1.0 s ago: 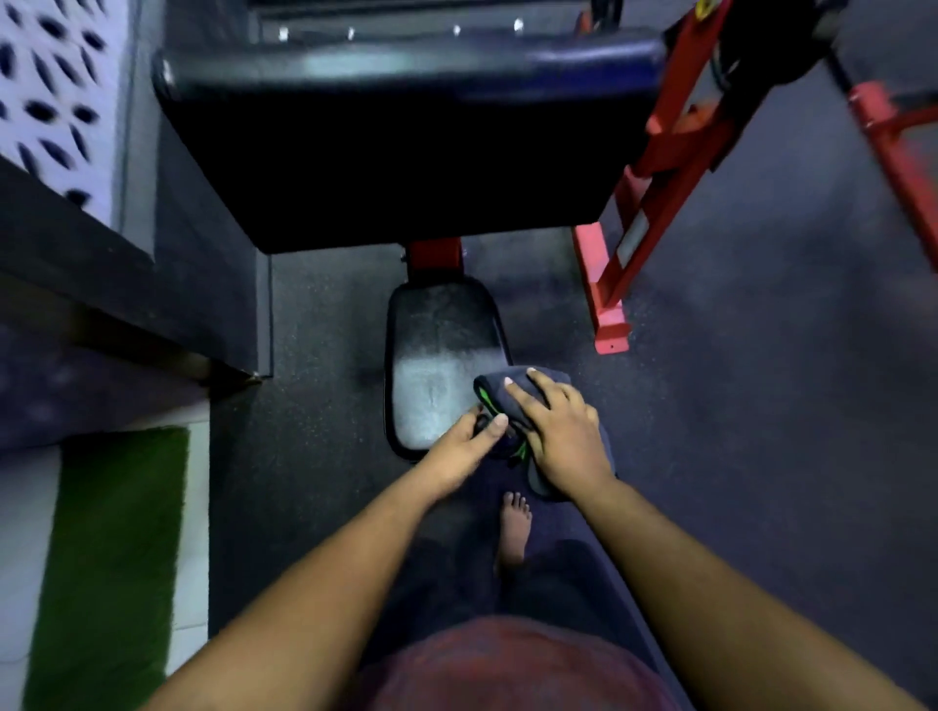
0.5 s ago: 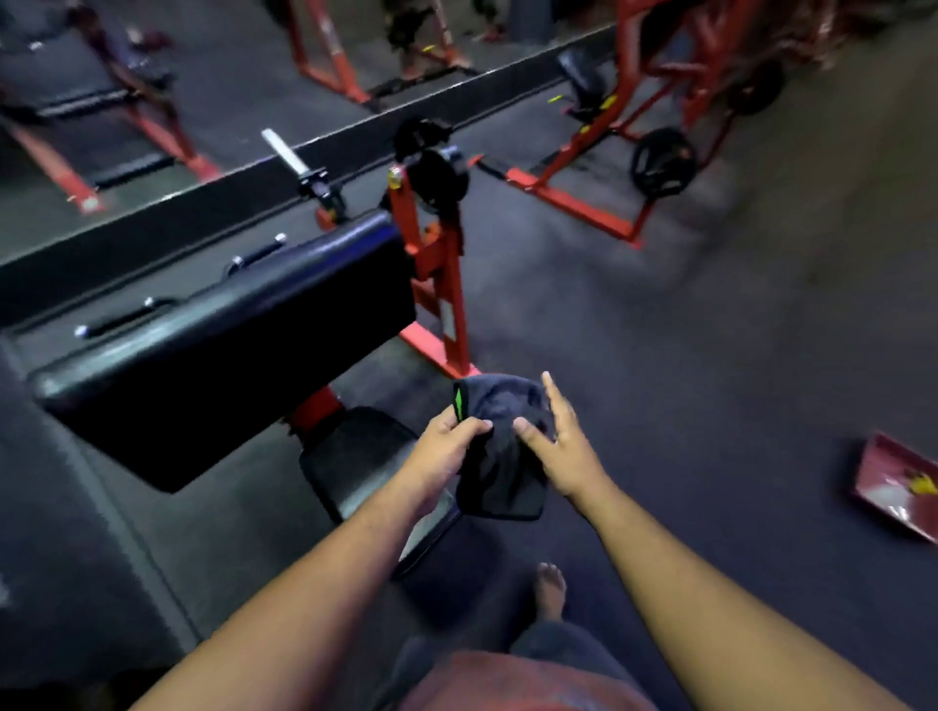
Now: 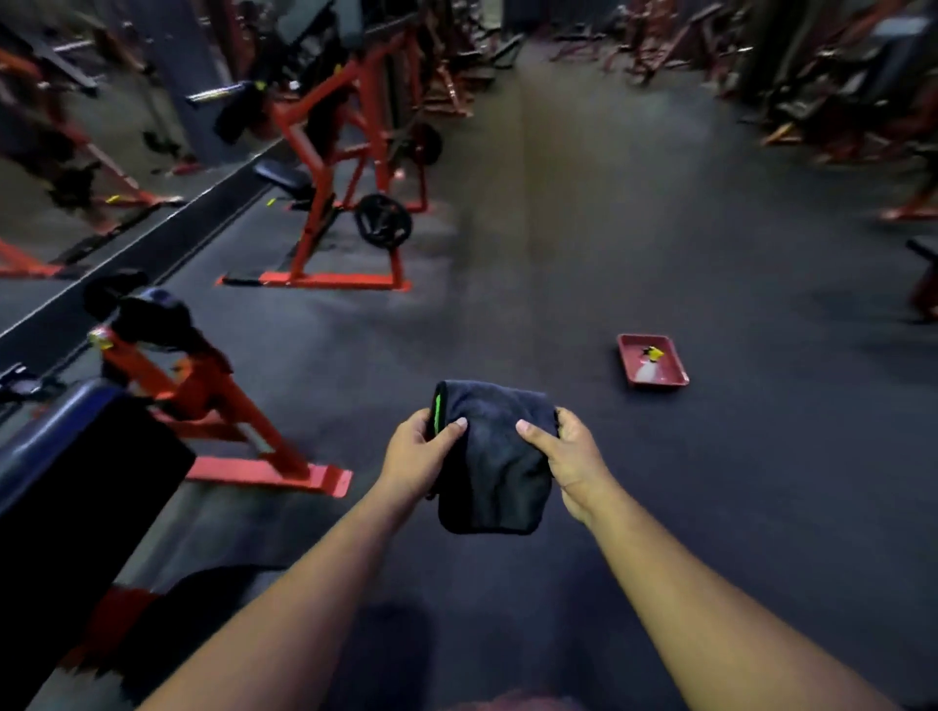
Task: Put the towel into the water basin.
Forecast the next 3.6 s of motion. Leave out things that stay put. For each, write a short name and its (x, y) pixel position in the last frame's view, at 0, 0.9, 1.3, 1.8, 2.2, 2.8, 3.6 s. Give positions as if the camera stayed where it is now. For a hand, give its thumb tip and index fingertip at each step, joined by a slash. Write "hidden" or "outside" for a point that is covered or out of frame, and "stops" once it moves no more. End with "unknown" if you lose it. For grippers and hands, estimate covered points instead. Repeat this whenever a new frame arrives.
dark gray towel with green trim: (492, 456) (724, 382) (711, 296) (781, 261) (803, 228) (736, 207) (677, 291)
left hand: (462, 418)/(457, 423) (719, 335)/(741, 326) (721, 218)/(709, 219) (760, 236)/(763, 260) (777, 204)/(779, 214) (715, 202)/(708, 190) (658, 288)/(659, 289)
right hand: (517, 424)/(527, 412) (721, 354)/(737, 304) (739, 280)/(741, 273) (832, 212)/(827, 213) (835, 202)/(838, 188) (759, 214)/(765, 196) (697, 290)/(693, 292)

